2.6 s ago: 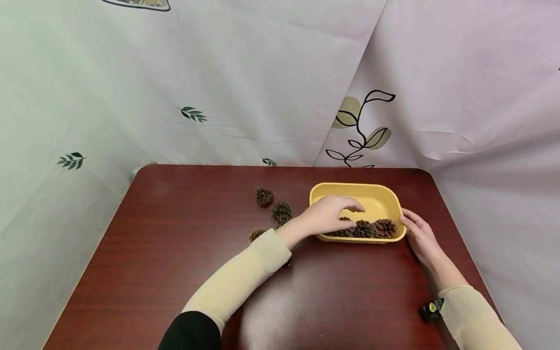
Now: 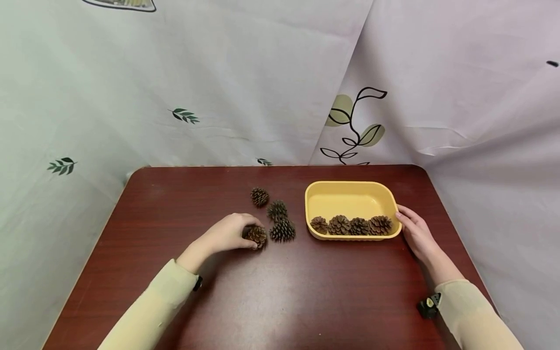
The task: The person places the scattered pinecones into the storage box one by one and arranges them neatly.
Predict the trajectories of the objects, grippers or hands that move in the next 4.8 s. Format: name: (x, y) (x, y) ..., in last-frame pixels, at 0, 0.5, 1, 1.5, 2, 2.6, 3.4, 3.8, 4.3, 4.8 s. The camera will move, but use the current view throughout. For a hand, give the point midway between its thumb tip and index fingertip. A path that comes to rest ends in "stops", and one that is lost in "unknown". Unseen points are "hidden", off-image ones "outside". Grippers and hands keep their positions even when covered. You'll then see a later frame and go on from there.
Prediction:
brown pinecone: (255, 236) (270, 215) (294, 198) (314, 193) (321, 200) (322, 205) stops
left hand: (255, 239) (271, 217) (296, 197) (317, 194) (324, 201) (323, 208) (322, 209) (323, 208) (323, 208) (319, 199)

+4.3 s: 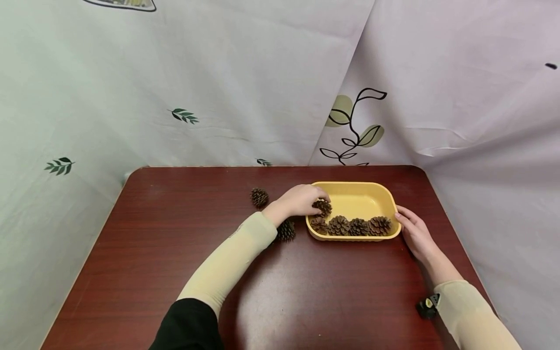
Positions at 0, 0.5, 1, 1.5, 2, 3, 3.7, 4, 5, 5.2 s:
brown pinecone: (259, 198) (259, 198) (259, 198) (259, 198) (259, 198) (259, 199) (265, 192) (274, 187) (325, 188) (333, 191)
left hand: (323, 208) (319, 200) (288, 183) (261, 178) (251, 187) (249, 194) (256, 187) (264, 184) (318, 184) (327, 186)

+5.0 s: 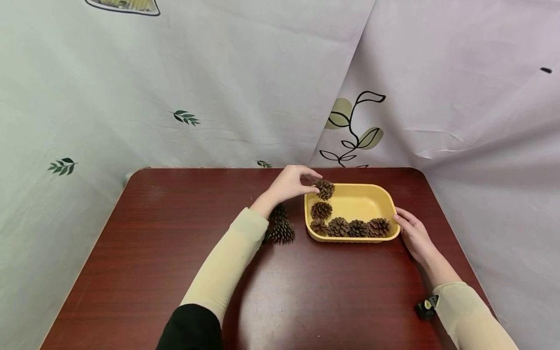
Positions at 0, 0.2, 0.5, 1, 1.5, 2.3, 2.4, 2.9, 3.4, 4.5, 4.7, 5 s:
brown pinecone: (325, 189) (332, 192) (340, 197) (345, 203) (341, 209) stops
left hand: (318, 185) (326, 188) (336, 193) (344, 199) (343, 207) (340, 209) (340, 209) (338, 207) (327, 202) (279, 199) (274, 204) (269, 210)

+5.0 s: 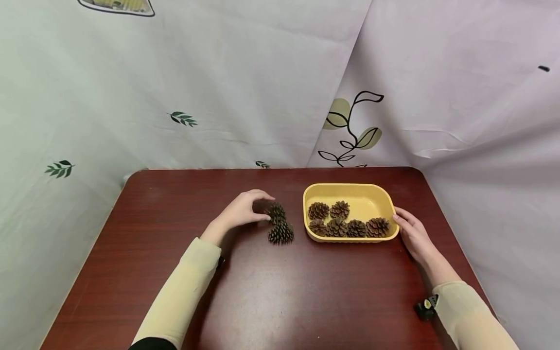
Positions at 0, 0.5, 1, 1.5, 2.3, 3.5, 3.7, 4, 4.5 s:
dark brown pinecone: (277, 213) (277, 213) (275, 213) (275, 212) (277, 206) (325, 183) (333, 185) (346, 190) (360, 198)
left hand: (268, 210) (262, 215) (265, 214) (265, 211) (267, 205) (318, 183) (327, 184) (341, 189) (358, 196)

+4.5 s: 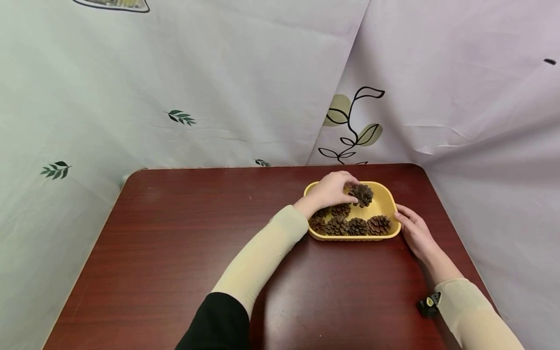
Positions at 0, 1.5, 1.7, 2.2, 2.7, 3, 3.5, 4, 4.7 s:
dark brown pinecone: (361, 195) (357, 205) stops
left hand: (359, 193) (359, 206) (359, 206) (358, 205) (355, 203) (354, 200) (337, 199) (304, 208) (270, 230)

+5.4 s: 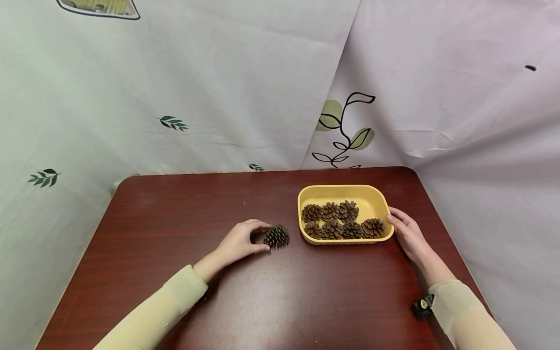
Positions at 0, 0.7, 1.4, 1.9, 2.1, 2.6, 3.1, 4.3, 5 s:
dark brown pinecone: (277, 236) (275, 236) (275, 234) (288, 218) (305, 213) (339, 204) (359, 197) (364, 208) (364, 209)
left hand: (267, 239) (266, 238) (266, 235) (280, 219) (295, 213) (334, 203) (356, 195) (368, 206) (368, 207)

